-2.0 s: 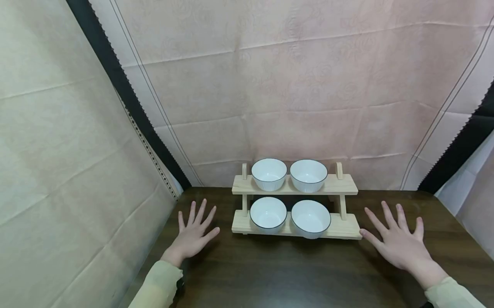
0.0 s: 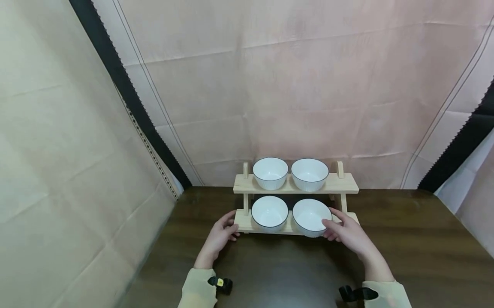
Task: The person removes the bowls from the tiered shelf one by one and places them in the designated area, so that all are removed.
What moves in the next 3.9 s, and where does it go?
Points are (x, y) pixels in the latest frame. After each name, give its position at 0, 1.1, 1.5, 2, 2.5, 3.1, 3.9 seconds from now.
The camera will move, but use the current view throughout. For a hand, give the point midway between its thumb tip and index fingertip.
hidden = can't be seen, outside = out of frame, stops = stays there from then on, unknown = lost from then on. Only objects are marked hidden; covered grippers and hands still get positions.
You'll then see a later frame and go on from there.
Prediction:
white bowl with dark rim: (312, 216) (313, 217) (313, 217) (313, 217) (317, 218) (312, 236) (291, 255)
right hand: (323, 214) (326, 214) (326, 214) (327, 214) (330, 214) (323, 226) (300, 244)

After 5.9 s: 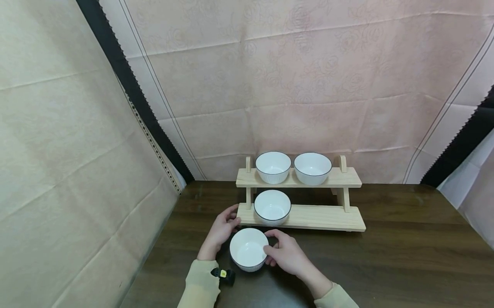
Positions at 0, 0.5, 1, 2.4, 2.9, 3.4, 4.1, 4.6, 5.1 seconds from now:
right hand: (262, 241) (262, 241) (262, 241) (278, 232) (291, 224) (302, 221) (307, 210) (294, 205) (288, 204)

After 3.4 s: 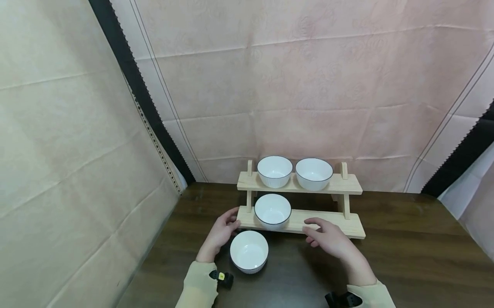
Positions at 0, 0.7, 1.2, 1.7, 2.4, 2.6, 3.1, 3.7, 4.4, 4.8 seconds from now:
right hand: (302, 226) (307, 215) (294, 209) (289, 208) stops

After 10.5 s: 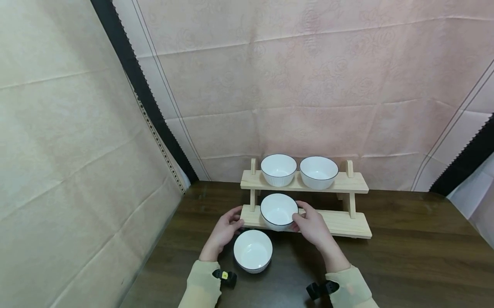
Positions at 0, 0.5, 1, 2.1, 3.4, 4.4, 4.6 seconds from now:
white bowl with dark rim: (279, 211) (282, 210) (287, 225) (299, 254) (296, 259) stops
right hand: (293, 208) (295, 207) (301, 216) (305, 238) (297, 240) (299, 231) (301, 230)

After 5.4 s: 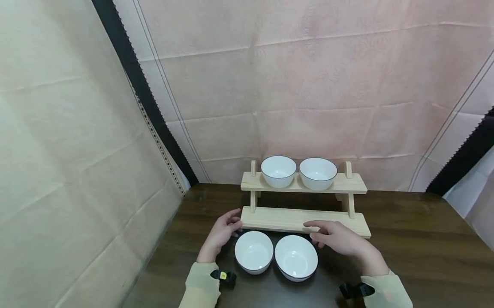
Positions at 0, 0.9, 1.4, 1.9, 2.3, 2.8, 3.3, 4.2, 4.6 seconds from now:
left hand: (239, 214) (240, 213) (240, 211) (236, 190) (240, 179) (244, 177) stops
right hand: (305, 230) (307, 228) (313, 215) (335, 192) (338, 172) (332, 168) stops

